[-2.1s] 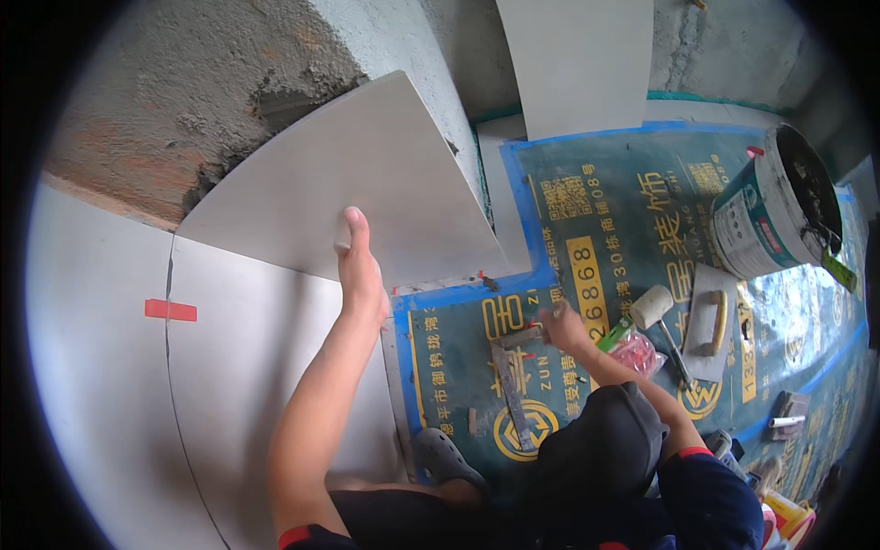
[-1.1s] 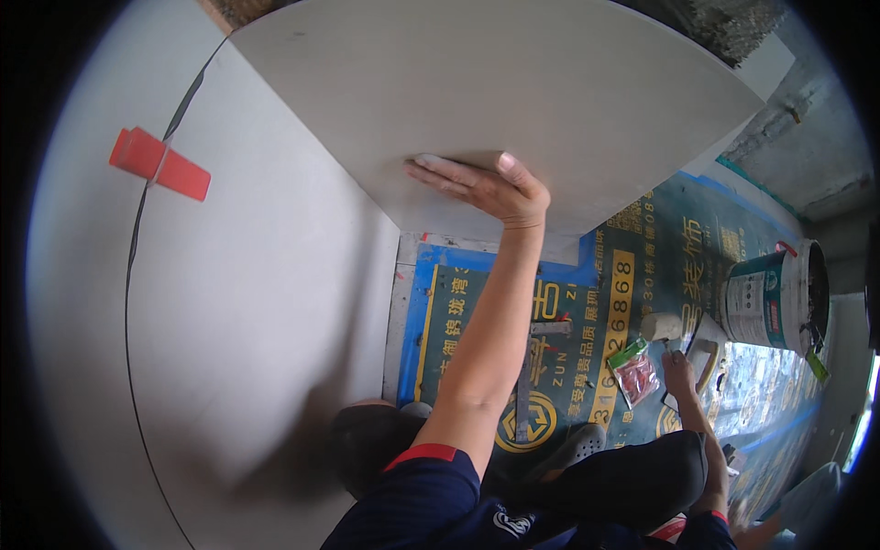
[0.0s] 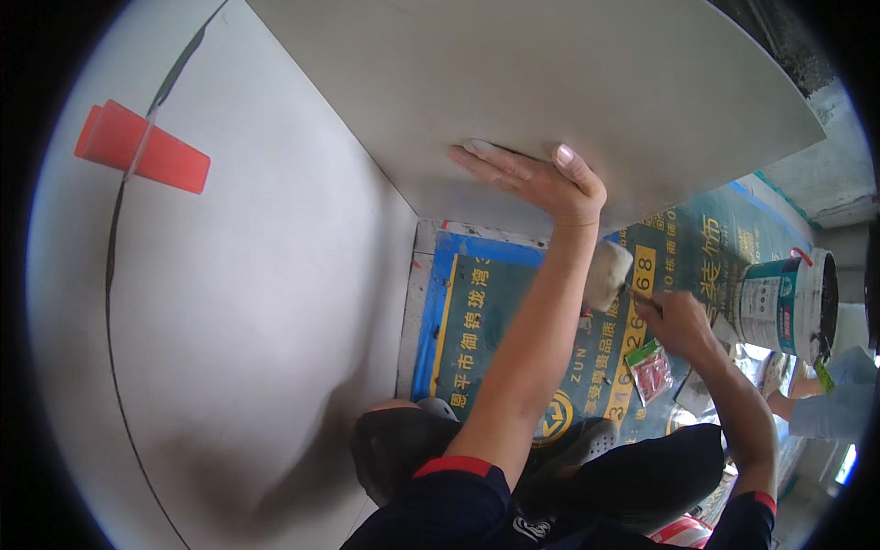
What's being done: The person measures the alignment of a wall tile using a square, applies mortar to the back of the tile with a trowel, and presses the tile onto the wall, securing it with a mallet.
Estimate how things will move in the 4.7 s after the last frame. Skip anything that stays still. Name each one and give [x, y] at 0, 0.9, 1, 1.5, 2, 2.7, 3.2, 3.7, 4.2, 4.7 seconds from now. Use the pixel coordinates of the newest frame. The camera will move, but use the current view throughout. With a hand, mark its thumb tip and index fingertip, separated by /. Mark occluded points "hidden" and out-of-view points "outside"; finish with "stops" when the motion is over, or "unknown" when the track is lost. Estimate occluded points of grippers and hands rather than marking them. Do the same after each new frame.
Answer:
white rubber mallet: [616, 282] [651, 330] [686, 250] [686, 330] [711, 300] [698, 244] [690, 281] [681, 294] [716, 286] [627, 290]
large beige wall tile: [543, 103] [527, 93] [525, 95] [525, 100] [557, 116] [548, 104] stops
left hand: [568, 149]/[472, 143] [576, 152]/[489, 144] [575, 152]/[488, 145] [572, 152]/[483, 145] [561, 149]/[482, 150] [593, 158]/[511, 160] unknown
right hand: [645, 306]/[655, 311] [720, 335]/[721, 329] [724, 322]/[728, 315] [742, 337]/[748, 313] [760, 304]/[760, 294] [755, 274]/[768, 266] [752, 289]/[759, 277] [738, 271]/[756, 266] [725, 310]/[736, 309] [643, 291]/[661, 287]

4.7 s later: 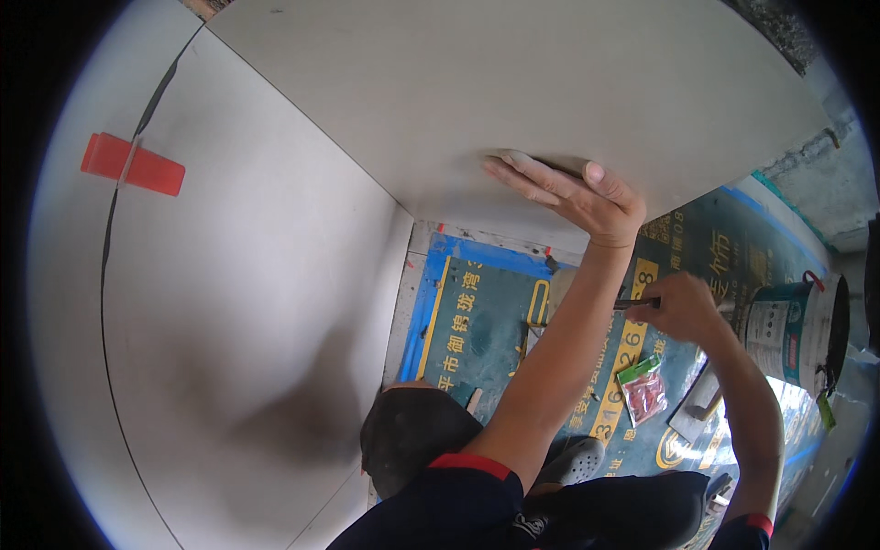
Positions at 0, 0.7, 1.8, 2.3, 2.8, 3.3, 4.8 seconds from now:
white rubber mallet: [617, 302] [645, 315] [634, 283] [672, 334] stops
metal try square: [531, 337] [531, 337] [531, 337] [531, 337] [531, 337] [531, 337] [419, 267]
large beige wall tile: [529, 103] [517, 102] [524, 94] [512, 95] stops
left hand: [595, 161]/[506, 149] [554, 118]/[457, 108] [530, 109]/[428, 95] [473, 209]/[449, 211] [475, 136]/[408, 148] outside/[270, 14] [443, 390]/[433, 396]
right hand: [634, 305]/[656, 303] [647, 346]/[638, 362] [631, 307]/[620, 326] [655, 371]/[656, 370] [663, 372]/[668, 369] [646, 367]/[650, 358] [405, 291]/[411, 303]

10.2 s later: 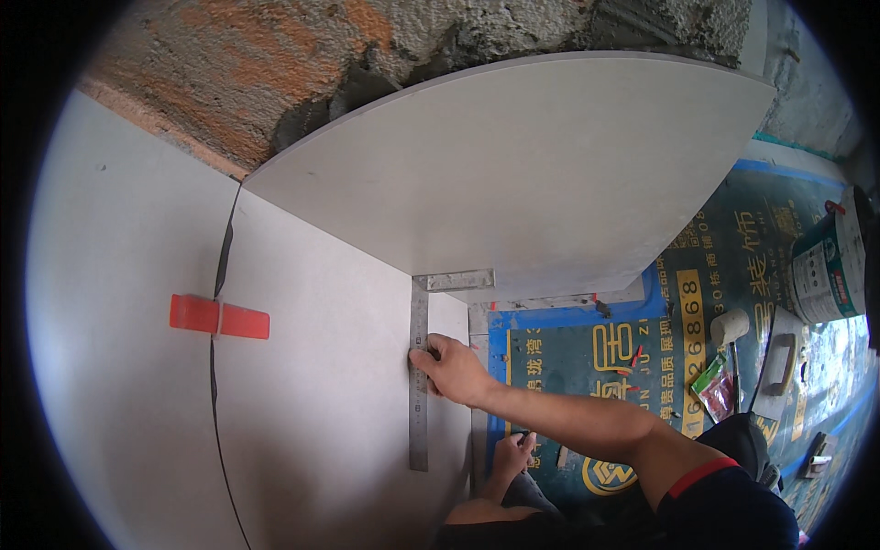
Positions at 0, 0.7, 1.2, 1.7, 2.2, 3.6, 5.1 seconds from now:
metal try square: [419, 333] [417, 332] [435, 318] [661, 316] [707, 289] [744, 365] [716, 113]
left hand: [533, 433]/[530, 444] [534, 433]/[529, 444] [534, 432]/[531, 445] [503, 380]/[532, 375] [567, 317]/[569, 302] [661, 404]/[662, 385] [666, 162]/[661, 150]
right hand: [414, 355]/[429, 368] [414, 354]/[429, 367] [435, 372]/[459, 371] [601, 404]/[611, 381] [732, 299]/[705, 307] [767, 340]/[787, 282] [727, 154]/[700, 166]

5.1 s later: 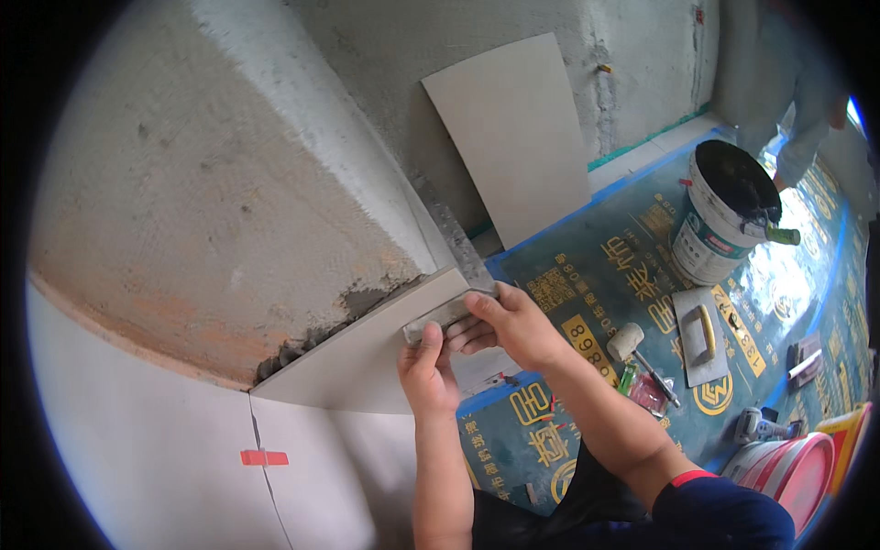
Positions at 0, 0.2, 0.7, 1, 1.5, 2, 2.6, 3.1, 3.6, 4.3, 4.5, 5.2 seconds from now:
metal try square: [469, 263] [475, 263] [472, 254] [472, 258] [474, 264] [475, 268] [474, 265] [471, 259] [648, 320] [673, 345] stops
large beige wall tile: [378, 357] [378, 357] [378, 357] [378, 357] [378, 357] [378, 357] [378, 357] [378, 357] [378, 357] [415, 343] [403, 353] [400, 370]
left hand: [436, 323]/[442, 308] [429, 327]/[440, 313] [421, 328]/[438, 313] [412, 329]/[436, 316] [414, 325]/[441, 317] [426, 327]/[446, 312] [431, 326]/[434, 313] [450, 317]/[463, 318] [329, 368]/[328, 368] [296, 366]/[259, 364] [293, 370]/[264, 367] [293, 357]/[271, 354]
right hand: [477, 292]/[467, 305] [474, 296]/[465, 308] [466, 300]/[457, 314] [461, 299]/[461, 318] [458, 299]/[462, 319] [472, 297]/[465, 310] [476, 298]/[467, 304] [491, 273]/[483, 278] [661, 351]/[660, 350] [674, 338]/[681, 339] [550, 289]/[547, 279] [437, 249]/[457, 243]

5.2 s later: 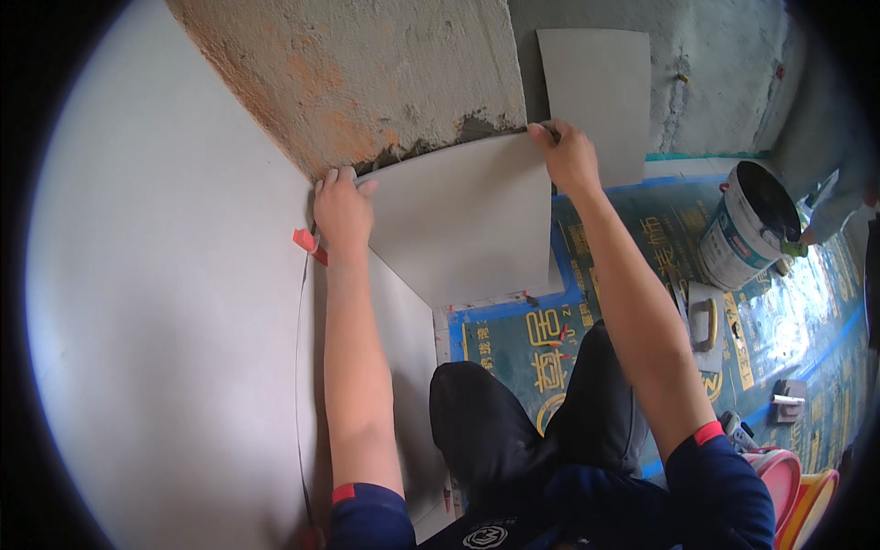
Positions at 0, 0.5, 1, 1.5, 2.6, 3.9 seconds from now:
right hand: [533, 127]/[545, 134] [538, 125]/[550, 128] [544, 125]/[555, 135] [540, 119]/[549, 131] [536, 123]/[543, 130] [564, 95]/[561, 119]

